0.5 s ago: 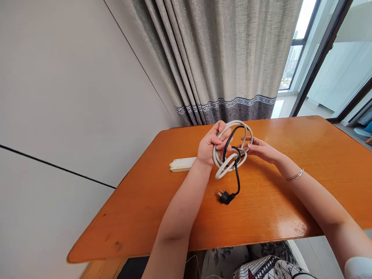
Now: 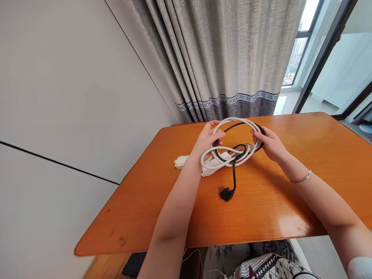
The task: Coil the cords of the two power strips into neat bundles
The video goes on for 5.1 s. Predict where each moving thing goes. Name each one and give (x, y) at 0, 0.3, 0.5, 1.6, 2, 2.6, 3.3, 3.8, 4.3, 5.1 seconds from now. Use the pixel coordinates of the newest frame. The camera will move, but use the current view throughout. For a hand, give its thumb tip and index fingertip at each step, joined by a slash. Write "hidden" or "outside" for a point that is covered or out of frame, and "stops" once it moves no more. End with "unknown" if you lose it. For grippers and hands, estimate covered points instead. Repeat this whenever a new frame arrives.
cream power strip with black cord: (183, 161) (193, 161) (194, 160) (197, 160) (197, 160) (201, 159) stops
white power strip with blue sockets and grey cord: (215, 164) (228, 161) (230, 161) (233, 159) (234, 159) (243, 154) (242, 153) (247, 153) (246, 154) (243, 155)
left hand: (226, 133)/(219, 124) (236, 140)/(234, 131) (236, 139)/(236, 132) (237, 135)/(232, 137) (237, 140)/(235, 143) (246, 152)/(243, 155) (238, 169)/(242, 170) (244, 145)/(250, 144) (247, 149)/(245, 132) (240, 149)/(245, 148)
right hand: (252, 132)/(251, 132) (263, 122)/(265, 125) (269, 121)/(269, 124) (268, 120)/(269, 122) (272, 122)/(270, 118) (271, 122)/(268, 120) (268, 124)/(266, 120) (260, 130)/(259, 124) (254, 136)/(252, 128) (299, 106)/(296, 103)

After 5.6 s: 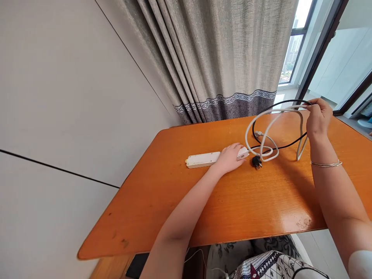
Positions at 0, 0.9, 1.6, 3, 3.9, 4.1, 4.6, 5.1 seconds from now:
cream power strip with black cord: (203, 160) (196, 160) (207, 158) (229, 166) (236, 183) (236, 184) (236, 187) (231, 177)
left hand: (244, 158)/(244, 149) (225, 155)/(226, 155) (209, 125)/(211, 134) (226, 118)/(227, 130) (252, 135)/(247, 148) (249, 133)/(247, 150) (225, 120)/(223, 145) (184, 111)/(198, 133)

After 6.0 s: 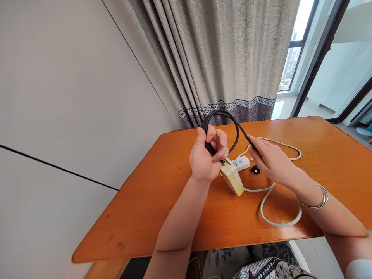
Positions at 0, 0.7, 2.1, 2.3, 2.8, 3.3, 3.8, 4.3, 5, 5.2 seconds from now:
cream power strip with black cord: (232, 178) (213, 170) (223, 171) (221, 169) (231, 179) (239, 194) (233, 188) (232, 190) (210, 189) (217, 189)
left hand: (196, 120)/(207, 142) (142, 115)/(164, 140) (189, 121)/(196, 136) (192, 117)/(197, 136) (226, 129)/(226, 150) (250, 157)/(254, 176) (246, 141)/(244, 156) (251, 149)/(254, 147) (185, 118)/(200, 119) (199, 120)/(210, 122)
right hand: (249, 150)/(242, 138) (274, 128)/(271, 130) (266, 147)/(264, 149) (262, 160)/(258, 161) (254, 186)/(242, 181) (255, 162)/(247, 138) (252, 148)/(250, 153) (249, 149)/(257, 159) (251, 163)/(235, 170) (246, 168)/(240, 170)

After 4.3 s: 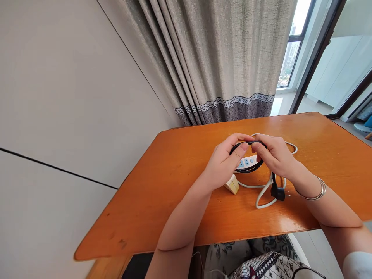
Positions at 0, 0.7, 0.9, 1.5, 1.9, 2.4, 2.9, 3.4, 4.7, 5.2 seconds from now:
cream power strip with black cord: (232, 184) (210, 184) (217, 184) (238, 180) (239, 183) (235, 179) (232, 176) (232, 175) (229, 154) (250, 141)
left hand: (251, 143)/(253, 142) (182, 113)/(198, 114) (197, 115)/(208, 117) (236, 135)/(234, 127) (249, 155)/(238, 126) (241, 149)/(237, 133) (236, 143)/(235, 123) (244, 137)/(242, 141) (179, 107)/(190, 130) (230, 122)/(221, 135)
right hand: (249, 144)/(256, 154) (250, 159)/(235, 165) (246, 163)/(239, 165) (239, 165)/(245, 161) (240, 157)/(246, 158) (256, 137)/(246, 120) (257, 129)/(250, 136) (261, 126)/(257, 136) (241, 169)/(233, 153) (255, 149)/(266, 113)

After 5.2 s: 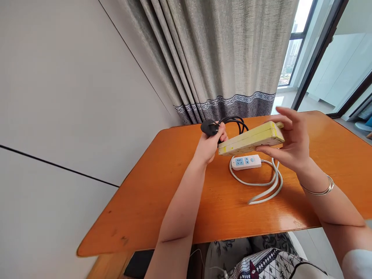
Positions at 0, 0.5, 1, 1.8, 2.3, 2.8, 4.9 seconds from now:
cream power strip with black cord: (251, 139) (270, 135) (260, 137) (300, 123) (301, 127) stops
left hand: (230, 120)/(222, 133) (242, 131)/(241, 139) (240, 130)/(243, 140) (225, 141)/(224, 142) (227, 146)/(228, 146) stops
right hand: (256, 147)/(267, 110) (256, 132)/(248, 132) (248, 134)/(245, 134) (303, 122)/(305, 123) (303, 123)/(305, 126) (304, 125)/(316, 127) (289, 125)/(291, 130)

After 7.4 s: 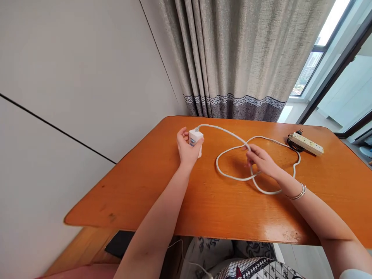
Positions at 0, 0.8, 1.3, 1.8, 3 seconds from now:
white power strip with blue sockets and grey cord: (196, 142) (235, 161) (215, 140) (222, 153) (217, 144)
left hand: (202, 139)/(186, 127) (241, 122)/(242, 123) (170, 83)/(179, 86) (201, 92)/(205, 101) (223, 107)/(215, 106)
right hand: (244, 152)/(241, 153) (272, 109)/(266, 104) (250, 130)/(243, 131) (294, 118)/(283, 100) (253, 159)/(243, 161)

